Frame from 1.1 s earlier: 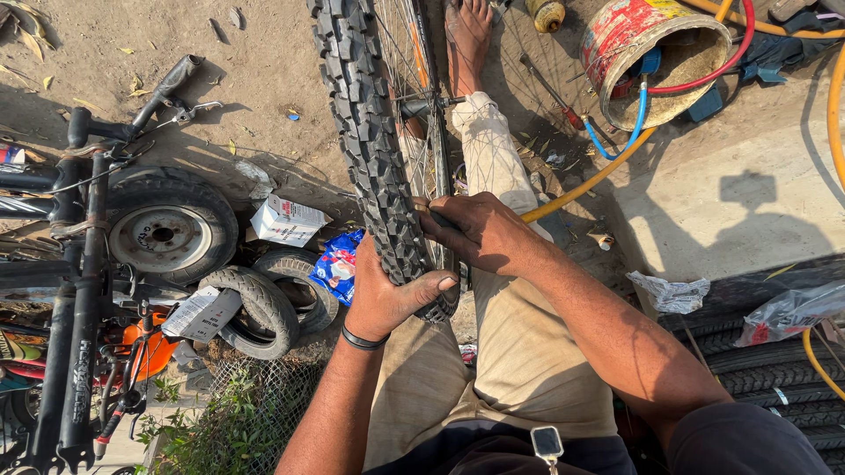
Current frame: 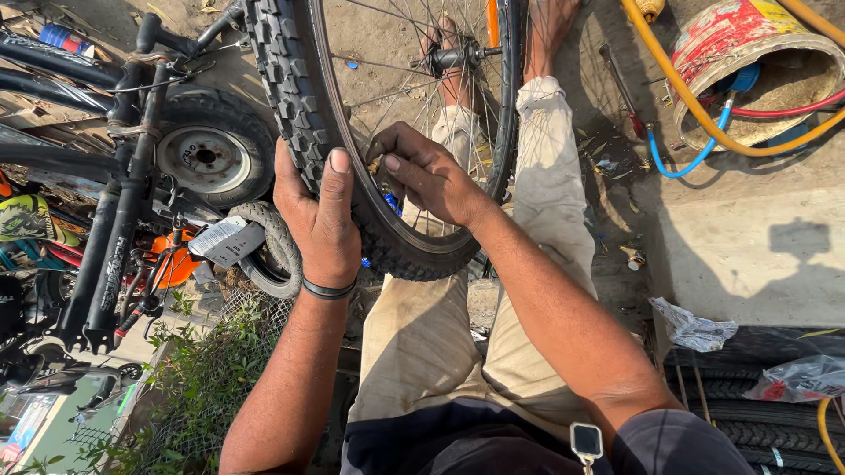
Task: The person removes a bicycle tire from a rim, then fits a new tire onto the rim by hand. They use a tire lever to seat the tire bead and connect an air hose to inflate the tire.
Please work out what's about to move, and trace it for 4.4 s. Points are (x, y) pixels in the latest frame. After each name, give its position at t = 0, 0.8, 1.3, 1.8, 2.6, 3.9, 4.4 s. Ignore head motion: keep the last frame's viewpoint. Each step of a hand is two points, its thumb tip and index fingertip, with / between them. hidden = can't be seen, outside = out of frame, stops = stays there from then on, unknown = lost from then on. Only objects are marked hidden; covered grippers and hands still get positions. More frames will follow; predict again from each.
bicycle wheel with knobby tire: (396, 86) (397, 51) (405, 19) (474, 140) (541, 317) (640, 422) (641, 424)
left hand: (338, 152)/(323, 129) (345, 132)/(332, 108) (356, 113)/(350, 73) (491, 326)/(562, 312) (552, 362)/(577, 348) (626, 458)/(646, 470) (614, 466)/(630, 465)
right hand: (385, 156)/(374, 154) (382, 151)/(366, 146) (379, 143)/(383, 118) (421, 251)/(450, 236) (403, 367)/(391, 358) (461, 417)/(455, 414) (488, 463)/(485, 454)

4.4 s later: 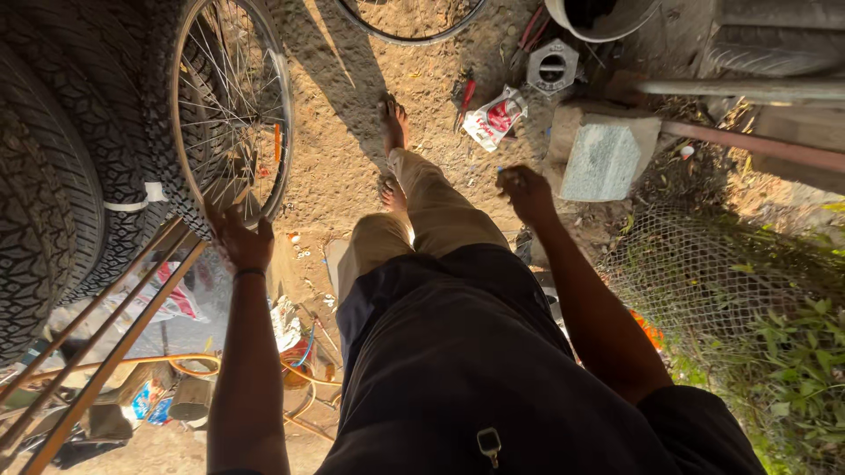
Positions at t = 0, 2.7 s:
left hand: (269, 214)/(241, 199) (389, 160)/(350, 134)

